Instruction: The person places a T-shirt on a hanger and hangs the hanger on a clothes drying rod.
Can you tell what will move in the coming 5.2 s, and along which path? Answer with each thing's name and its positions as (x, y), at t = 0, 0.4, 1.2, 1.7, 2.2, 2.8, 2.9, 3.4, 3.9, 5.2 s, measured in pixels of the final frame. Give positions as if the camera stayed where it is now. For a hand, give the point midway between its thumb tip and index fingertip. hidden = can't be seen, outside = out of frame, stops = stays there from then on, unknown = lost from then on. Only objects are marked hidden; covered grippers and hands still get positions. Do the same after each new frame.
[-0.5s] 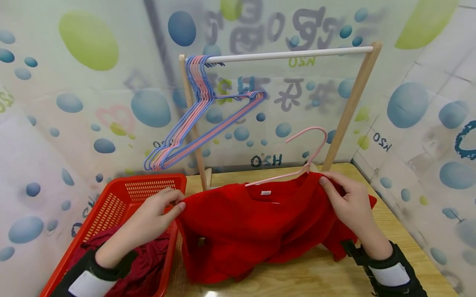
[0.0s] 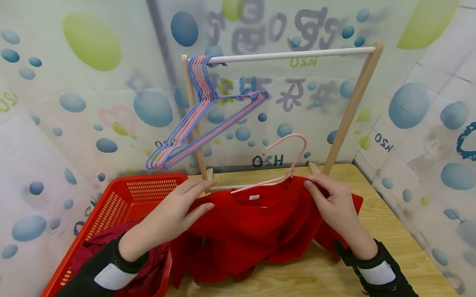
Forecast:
pink hanger: (290, 173) (281, 177) (266, 172) (256, 164) (255, 163) (261, 166) (263, 167) (279, 164) (287, 161) (257, 164)
left hand: (221, 195) (223, 205) (212, 202) (204, 199) (203, 198) (208, 201) (209, 202) (205, 203) (194, 204) (209, 195)
right hand: (309, 184) (301, 187) (322, 189) (349, 194) (359, 192) (314, 187) (311, 187) (324, 184) (331, 182) (342, 194)

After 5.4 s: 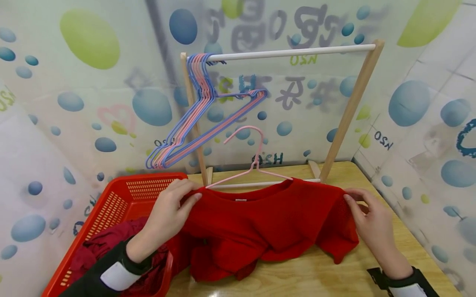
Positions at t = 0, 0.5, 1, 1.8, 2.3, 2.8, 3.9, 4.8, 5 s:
bright red T-shirt: (258, 226) (259, 227) (259, 229) (268, 223) (277, 215) (295, 205) (324, 169) (329, 172) (329, 175)
pink hanger: (256, 164) (257, 166) (264, 165) (285, 158) (304, 142) (330, 124) (363, 87) (352, 81) (346, 88)
left hand: (208, 193) (208, 195) (213, 194) (213, 179) (200, 178) (193, 188) (192, 193) stops
right hand: (352, 194) (353, 198) (329, 197) (351, 206) (364, 200) (380, 193) (406, 152) (402, 134) (397, 138)

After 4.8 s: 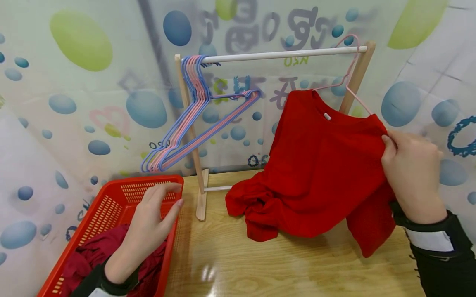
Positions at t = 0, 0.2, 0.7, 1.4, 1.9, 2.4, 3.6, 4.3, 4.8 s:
pink hanger: (345, 82) (339, 89) stops
blue hanger: hidden hidden hidden hidden hidden (209, 107) (218, 111) (231, 108) (251, 112)
left hand: (187, 195) (187, 195) (185, 197) (174, 200) (165, 207) (163, 213) stops
right hand: (393, 134) (389, 138) (384, 134) (280, 129) (226, 138) (195, 133) (205, 124) (217, 118) (242, 130)

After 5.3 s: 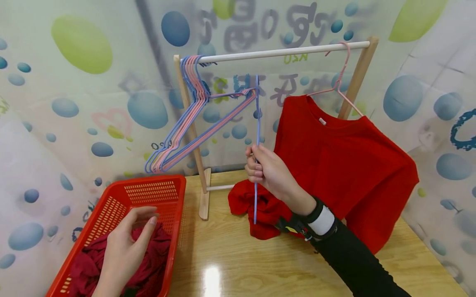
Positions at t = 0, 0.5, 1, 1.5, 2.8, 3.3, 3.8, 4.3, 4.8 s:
blue hanger: (258, 136) (258, 156) (256, 167) (259, 168) (282, 184) (287, 184) (288, 184) stops
maroon T-shirt: (97, 256) (97, 256) (97, 256) (97, 256) (97, 256) (136, 255) (134, 255) (132, 255) (127, 246)
left hand: (163, 213) (160, 215) (158, 216) (154, 219) (136, 239) (125, 247) unknown
right hand: (255, 151) (257, 170) (260, 183) (270, 189) (308, 197) (314, 199) (316, 200) stops

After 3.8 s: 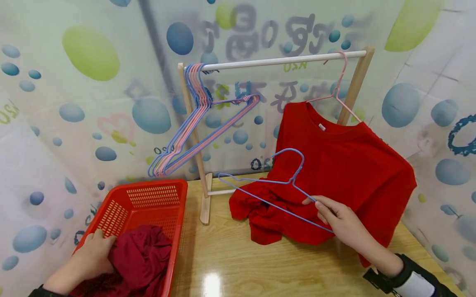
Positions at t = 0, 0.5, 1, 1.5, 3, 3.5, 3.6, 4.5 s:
blue hanger: (289, 188) (291, 189) (291, 188) (295, 186) (301, 185) stops
maroon T-shirt: (136, 257) (134, 256) (128, 246) (144, 232) (230, 236) (234, 241) (234, 241) (231, 237)
right hand: (316, 204) (318, 205) (318, 205) (321, 204) (327, 203) stops

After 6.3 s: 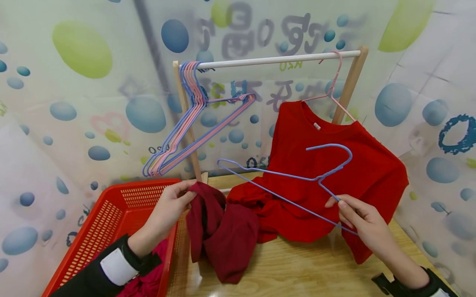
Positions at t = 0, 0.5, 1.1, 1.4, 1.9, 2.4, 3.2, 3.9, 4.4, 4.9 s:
blue hanger: (314, 186) (317, 193) (321, 201) (320, 204) (317, 208) (310, 213) (306, 214) (295, 215) (293, 212) (290, 209)
maroon T-shirt: (222, 231) (220, 233) (218, 232) (213, 233) (212, 233) (212, 234) (212, 236) (216, 239) (219, 238) (219, 239)
left hand: (205, 189) (202, 189) (206, 183) (205, 193) (200, 193) (199, 192) (201, 197) (211, 204) (214, 205) (217, 205)
right hand: (340, 206) (344, 214) (351, 221) (350, 225) (348, 229) (344, 231) (336, 231) (324, 230) (321, 226) (319, 223)

